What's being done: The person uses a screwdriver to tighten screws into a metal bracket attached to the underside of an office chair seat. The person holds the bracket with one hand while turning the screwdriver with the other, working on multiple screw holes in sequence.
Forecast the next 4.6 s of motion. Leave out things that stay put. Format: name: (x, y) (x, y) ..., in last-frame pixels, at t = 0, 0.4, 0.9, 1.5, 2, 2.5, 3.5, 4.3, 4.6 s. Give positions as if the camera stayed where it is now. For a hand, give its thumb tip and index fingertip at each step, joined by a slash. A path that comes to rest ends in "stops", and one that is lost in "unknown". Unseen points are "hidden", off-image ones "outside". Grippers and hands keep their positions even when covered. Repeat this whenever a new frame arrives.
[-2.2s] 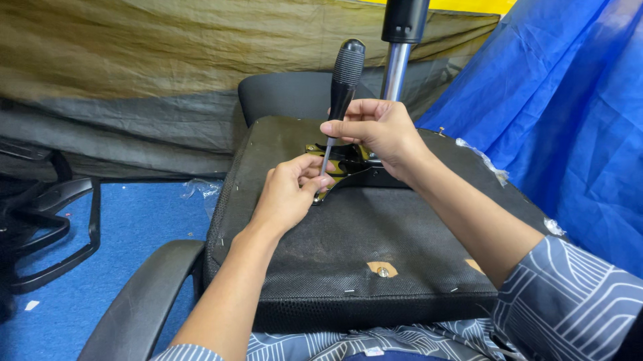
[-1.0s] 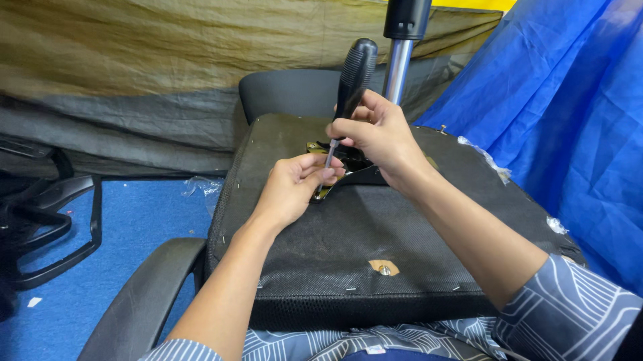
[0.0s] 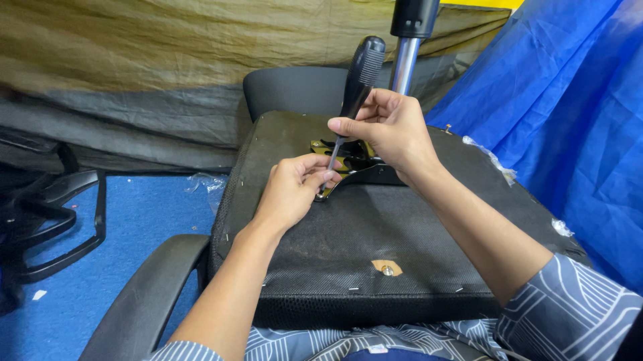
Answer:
black-handled screwdriver: (353, 100) (352, 104) (348, 103) (345, 105) (336, 102) (336, 100) (353, 106) (334, 100) (339, 98)
right hand: (335, 125)/(351, 117) (340, 133)/(343, 113) (332, 130)/(341, 114) (319, 125)/(328, 121) (323, 125)/(324, 118) (322, 125)/(333, 109) (335, 131)/(339, 122) (318, 132)/(326, 110) (324, 125)/(324, 111)

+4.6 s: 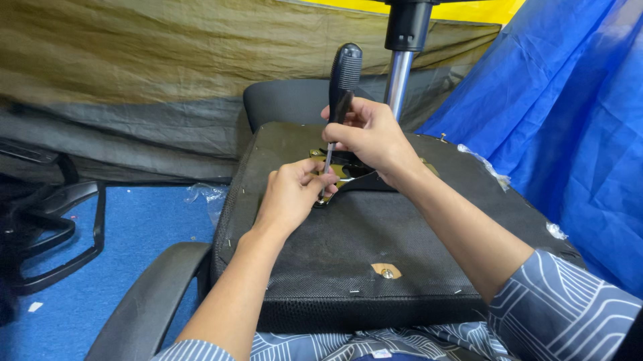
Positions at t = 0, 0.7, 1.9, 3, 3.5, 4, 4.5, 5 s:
left hand: (330, 177)/(333, 175) (326, 171)/(334, 174) (327, 169)/(332, 157) (330, 172)/(337, 162) (328, 172)/(335, 164) (331, 174)/(333, 162) (328, 171)/(340, 157) (329, 172)/(334, 171)
right hand: (325, 132)/(325, 118) (321, 129)/(322, 122) (318, 133)/(329, 125) (341, 114)/(333, 114) (325, 127)/(332, 120) (324, 123)/(336, 123) (325, 129)/(333, 119) (323, 120)/(328, 118)

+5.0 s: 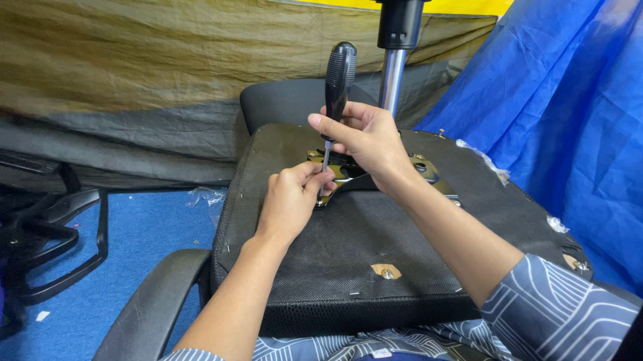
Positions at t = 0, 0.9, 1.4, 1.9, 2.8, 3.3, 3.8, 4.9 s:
left hand: (325, 175)/(330, 173) (324, 176)/(333, 171) (324, 176)/(334, 159) (323, 177)/(328, 172) (327, 178)/(332, 177) (324, 177)/(330, 173) stops
right hand: (317, 123)/(322, 121) (324, 124)/(330, 104) (321, 129)/(329, 118) (318, 126)/(325, 115) (323, 134)/(327, 116) (322, 124)/(324, 115) (326, 124)/(326, 116) (314, 126)/(319, 117)

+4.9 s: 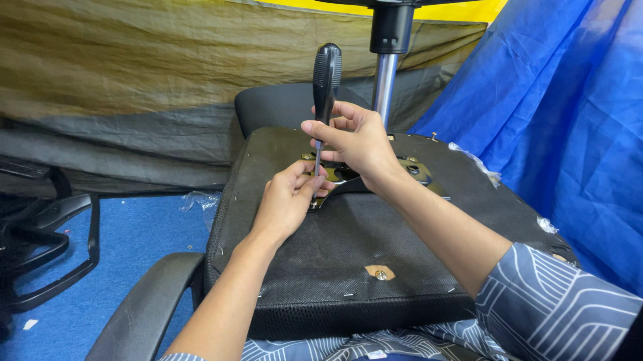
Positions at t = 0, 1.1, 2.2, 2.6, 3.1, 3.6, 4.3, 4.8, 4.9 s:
black-handled screwdriver: (323, 106) (339, 106) (333, 107) (332, 106) (324, 103) (326, 104) (329, 106) (319, 105) (321, 106)
left hand: (322, 176)/(326, 172) (323, 186)/(324, 178) (319, 180)/(326, 174) (321, 180)/(326, 169) (320, 180)/(327, 170) (318, 177)/(328, 165) (325, 181)/(327, 158) (318, 174)/(324, 174) (319, 176)/(325, 174)
right hand: (306, 126)/(311, 117) (323, 126)/(340, 129) (324, 124)/(321, 116) (320, 129)/(331, 119) (318, 127)/(323, 124) (315, 128)/(321, 123) (309, 135)/(317, 124) (309, 127)/(318, 124) (306, 120)/(319, 124)

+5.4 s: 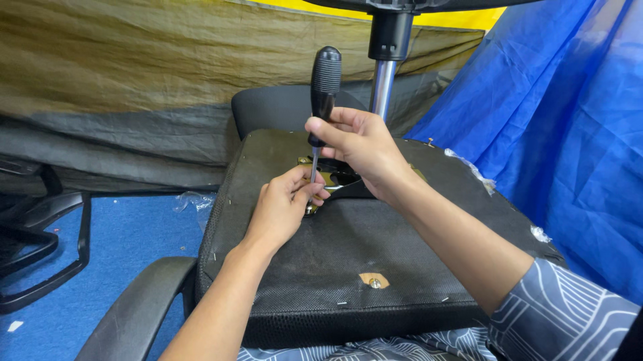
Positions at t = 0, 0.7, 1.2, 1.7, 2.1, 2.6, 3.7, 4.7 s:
black-handled screwdriver: (320, 110) (331, 111) (334, 112) (326, 110) (332, 112) (332, 112) (327, 107) (344, 112)
right hand: (314, 124)/(312, 125) (318, 129)/(318, 119) (300, 146)/(310, 131) (313, 143)/(316, 134) (310, 139)/(321, 133) (319, 135)/(322, 116) (315, 134)/(326, 114) (324, 124)/(338, 117)

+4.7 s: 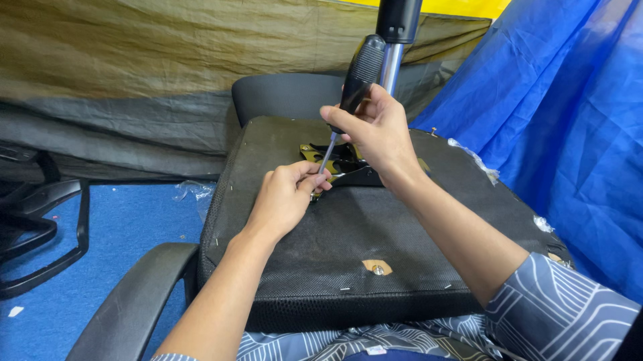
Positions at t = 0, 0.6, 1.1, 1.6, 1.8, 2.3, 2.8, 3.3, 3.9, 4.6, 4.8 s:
black-handled screwdriver: (349, 100) (335, 94) (324, 93) (330, 94) (322, 92) (336, 95) (325, 96) (316, 99) (310, 102) (323, 94) (324, 92)
right hand: (328, 112)/(342, 105) (325, 110)/(325, 95) (315, 117)/(325, 104) (316, 111)/(318, 107) (312, 115)/(315, 116) (379, 108)/(402, 117) (365, 150)/(368, 147) (369, 149)/(370, 143) (370, 150)/(372, 145) (311, 108)/(319, 84) (305, 116)/(317, 93)

